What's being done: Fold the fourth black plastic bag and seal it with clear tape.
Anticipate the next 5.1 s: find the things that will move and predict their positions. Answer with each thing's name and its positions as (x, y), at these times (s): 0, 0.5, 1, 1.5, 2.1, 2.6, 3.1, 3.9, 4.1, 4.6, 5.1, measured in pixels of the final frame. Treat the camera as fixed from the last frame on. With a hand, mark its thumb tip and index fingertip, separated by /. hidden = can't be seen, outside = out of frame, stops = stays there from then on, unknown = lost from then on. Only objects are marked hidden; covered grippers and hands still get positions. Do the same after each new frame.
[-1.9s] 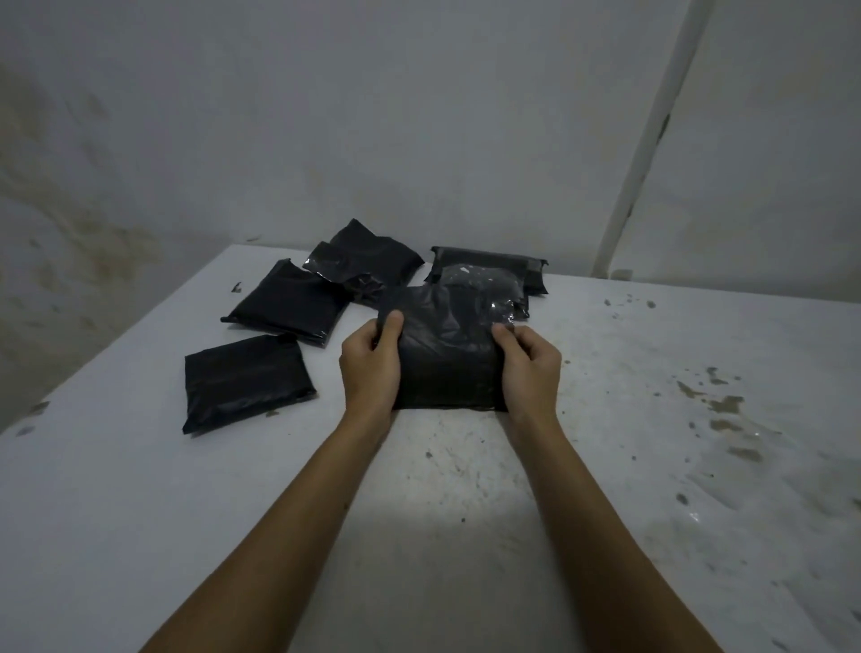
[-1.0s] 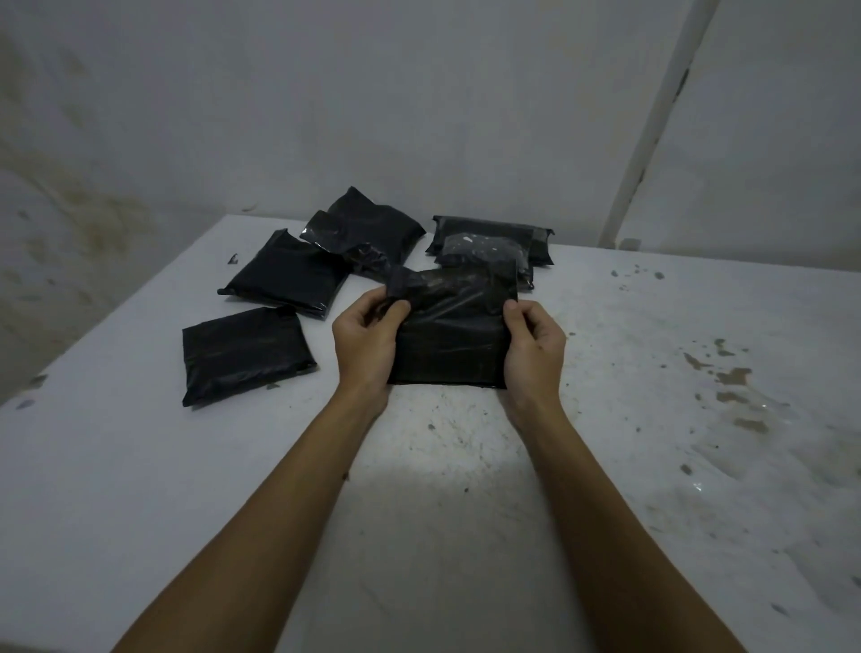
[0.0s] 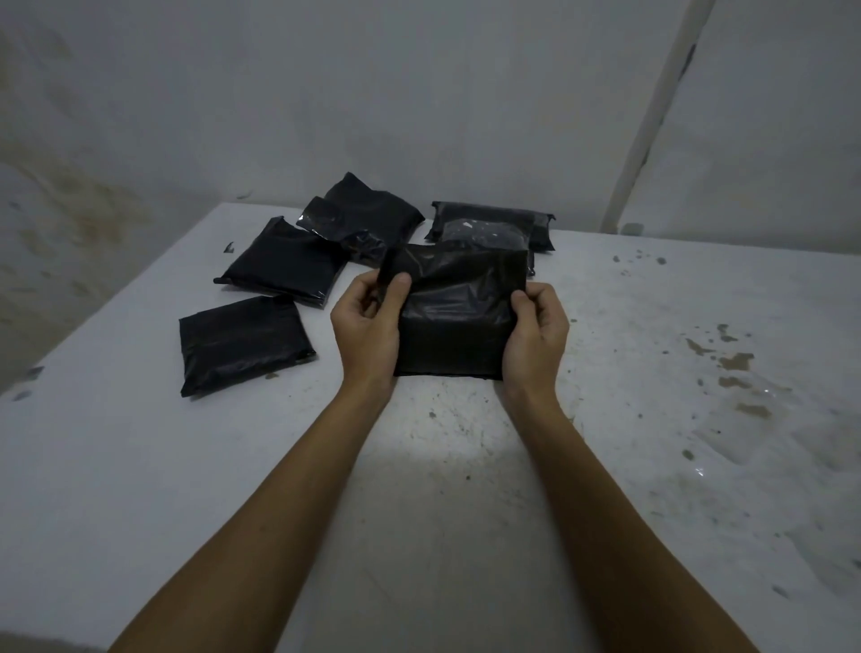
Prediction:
left hand: (398, 281)/(400, 282) (404, 287)/(397, 282) (395, 309)/(399, 280) (382, 276)/(389, 280) (376, 264)/(374, 263) (397, 271)/(378, 258) (407, 286)/(384, 261) (405, 285)/(385, 270) (408, 291)/(381, 263) (394, 282)/(390, 261) (400, 283)/(392, 261)
right hand: (516, 294)/(503, 299) (519, 296)/(505, 300) (516, 295)/(501, 297) (518, 291)/(506, 293) (511, 292)/(502, 291) (523, 291)/(514, 291) (525, 290)/(516, 293) (527, 290)/(517, 295) (525, 290)/(516, 295) (525, 287)/(513, 288) (534, 288)/(520, 289)

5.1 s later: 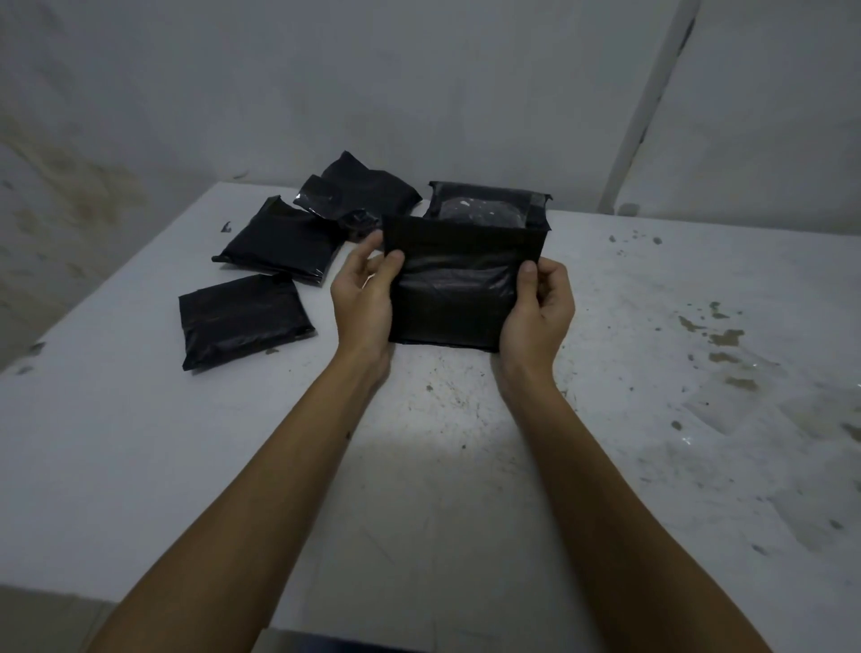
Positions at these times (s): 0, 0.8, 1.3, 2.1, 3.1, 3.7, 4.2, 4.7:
slim black plastic bag: (456, 283) (465, 283) (453, 349) (455, 361) (450, 361) (458, 345) (496, 347) (571, 353)
left hand: (398, 259)/(389, 238) (392, 279)/(397, 269) (383, 317)/(388, 335) (375, 331)/(373, 350) (424, 320)/(419, 313) (482, 356)/(446, 317) (515, 377)/(500, 305) (591, 382)/(575, 310)
right hand: (530, 264)/(516, 265) (538, 284)/(525, 289) (532, 342)/(525, 365) (527, 340)/(529, 371) (517, 350)/(524, 378) (518, 367)/(501, 350) (536, 377)/(517, 382) (761, 380)/(775, 338)

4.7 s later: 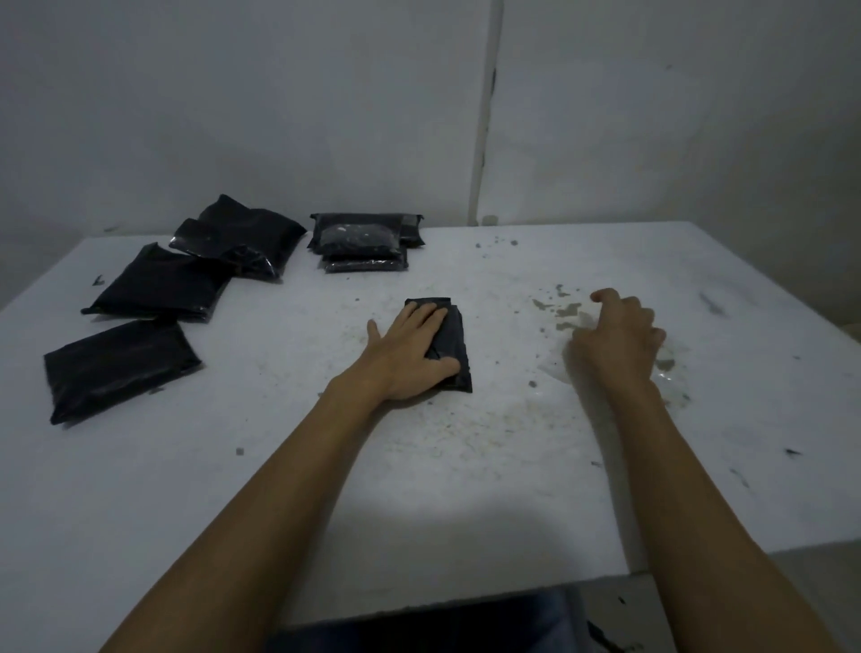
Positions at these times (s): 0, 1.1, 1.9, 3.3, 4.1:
slim black plastic bag: (444, 342) (392, 332) (382, 340) stops
strip of clear tape: (572, 355) (472, 305) (407, 331) (396, 339) (397, 337)
left hand: (460, 362)/(443, 306) (410, 333)/(383, 315) (408, 351)/(386, 306) (415, 382)/(383, 300) (415, 383)/(383, 302)
right hand: (589, 336)/(595, 303) (489, 272)/(476, 256) (404, 285)/(390, 271) (394, 294)/(386, 283) (390, 296)/(385, 288)

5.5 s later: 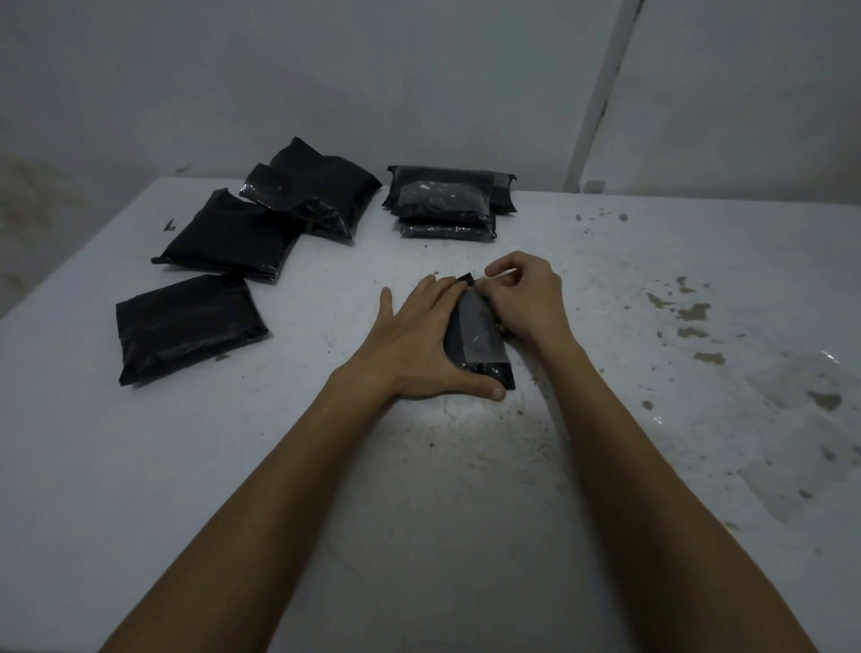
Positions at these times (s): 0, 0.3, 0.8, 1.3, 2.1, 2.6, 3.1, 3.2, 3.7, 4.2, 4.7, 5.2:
slim black plastic bag: (470, 334) (471, 332) (471, 332) (469, 330) (467, 332) (467, 334) (464, 326) (464, 325) (467, 336) (422, 328) stops
strip of clear tape: (480, 326) (481, 326) (480, 327) (480, 328) (479, 330) (480, 332) (477, 299) (477, 295) (451, 312) (425, 329) (427, 326) (420, 328)
left hand: (502, 387)/(466, 279) (505, 387)/(470, 283) (505, 389)/(471, 282) (502, 391)/(466, 282) (491, 345)/(463, 281) (488, 386)/(463, 285) (482, 378)/(468, 281) (480, 376)/(472, 278) (485, 390)/(466, 265) (357, 346)/(417, 312) (427, 341)/(423, 284) (420, 361)/(398, 292)
right hand: (481, 279)/(488, 274) (469, 301)/(485, 268) (495, 360)/(486, 315) (499, 373)/(495, 365) (496, 378)/(493, 377) (509, 349)/(492, 345) (455, 324)/(457, 303) (453, 317)/(455, 293) (448, 289)/(458, 275) (468, 319)/(481, 307) (434, 347)/(440, 287) (435, 354)/(451, 291)

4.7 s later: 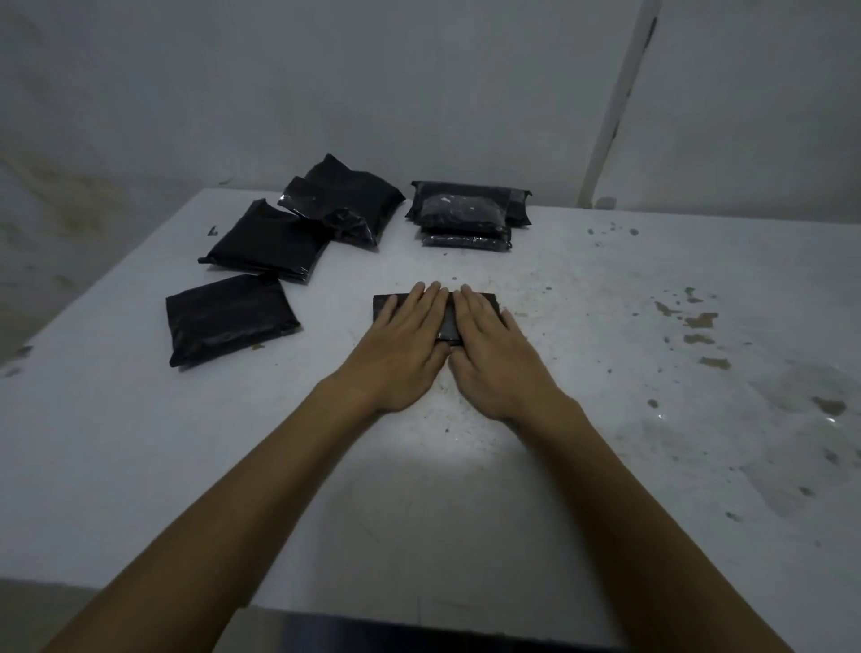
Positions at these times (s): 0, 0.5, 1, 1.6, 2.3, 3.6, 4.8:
slim black plastic bag: (441, 319) (437, 320) (446, 319) (435, 319) (421, 317) (427, 322) (454, 298)
strip of clear tape: (445, 324) (439, 326) (450, 327) (435, 325) (417, 325) (426, 330) (449, 296)
left hand: (445, 338)/(442, 286) (438, 356)/(419, 292) (448, 320)/(454, 315) (402, 339)/(408, 310) (402, 340)/(405, 310) (417, 314)/(431, 309) (402, 267)/(411, 268)
right hand: (451, 344)/(458, 289) (452, 350)/(468, 293) (455, 350)/(468, 296) (456, 349)/(467, 297) (437, 333)/(432, 331) (448, 318)/(439, 323) (465, 312)/(469, 294)

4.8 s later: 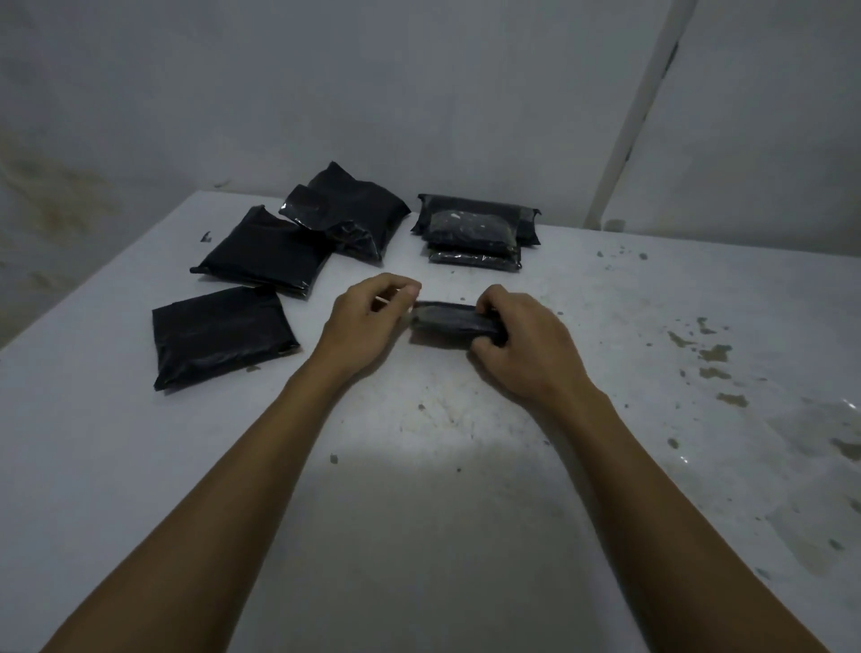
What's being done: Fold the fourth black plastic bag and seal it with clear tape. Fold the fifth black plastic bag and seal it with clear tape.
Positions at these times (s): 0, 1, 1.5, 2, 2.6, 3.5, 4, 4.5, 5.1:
slim black plastic bag: (464, 322) (566, 263) (575, 268) stops
plump black plastic bag: (346, 211) (346, 211) (346, 211) (337, 207) (389, 283) (441, 321) (440, 305) (438, 320) (434, 349)
strip of clear tape: (459, 319) (552, 264) (573, 265) stops
left hand: (412, 288)/(421, 289) (476, 288)/(483, 283) (315, 235)/(323, 225) (336, 212)/(334, 241) (366, 315)/(357, 288) (372, 274)/(390, 294) (375, 276)/(384, 279) (358, 280)/(360, 317) (383, 323)/(382, 302)
right hand: (477, 338)/(482, 319) (564, 282)/(567, 257) (371, 251)/(377, 221) (352, 242)/(366, 200) (421, 245)/(427, 234) (500, 281)/(485, 294) (512, 290)/(492, 287) (522, 289)/(504, 321) (494, 323)/(489, 328)

